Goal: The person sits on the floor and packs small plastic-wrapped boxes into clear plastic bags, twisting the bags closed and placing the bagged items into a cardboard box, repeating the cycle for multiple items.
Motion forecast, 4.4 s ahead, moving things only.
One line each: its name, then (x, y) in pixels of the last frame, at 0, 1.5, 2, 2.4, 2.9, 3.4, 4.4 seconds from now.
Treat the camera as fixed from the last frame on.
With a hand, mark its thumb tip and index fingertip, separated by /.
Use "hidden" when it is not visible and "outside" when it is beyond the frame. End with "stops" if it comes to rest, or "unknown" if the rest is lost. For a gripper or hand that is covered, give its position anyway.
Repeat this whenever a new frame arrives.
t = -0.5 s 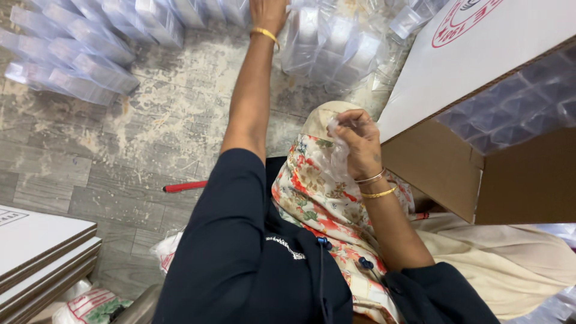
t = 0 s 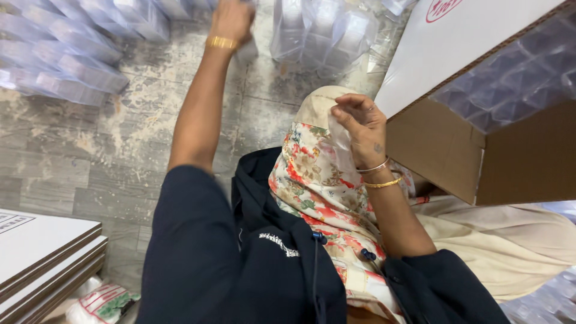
small plastic-wrapped box: (247, 45) (259, 107) stops
milk bags packet with cow print: (171, 245) (171, 245) (171, 245) (191, 273) (188, 261) (205, 239) (210, 224)
translucent white plastic bag: hidden hidden hidden hidden hidden (205, 180) (265, 156)
left hand: (246, 23)/(254, 16) (239, 109)/(224, 97) (178, 215)/(179, 212) (188, 218)/(190, 214) (169, 208)/(169, 204) (192, 173)/(192, 169) (247, 135)/(251, 129)
right hand: (336, 113)/(341, 103) (276, 92)/(279, 85) (292, 89)/(290, 80) (292, 87)/(293, 79) (291, 88)/(292, 84) (227, 196)/(220, 177) (271, 151)/(267, 139)

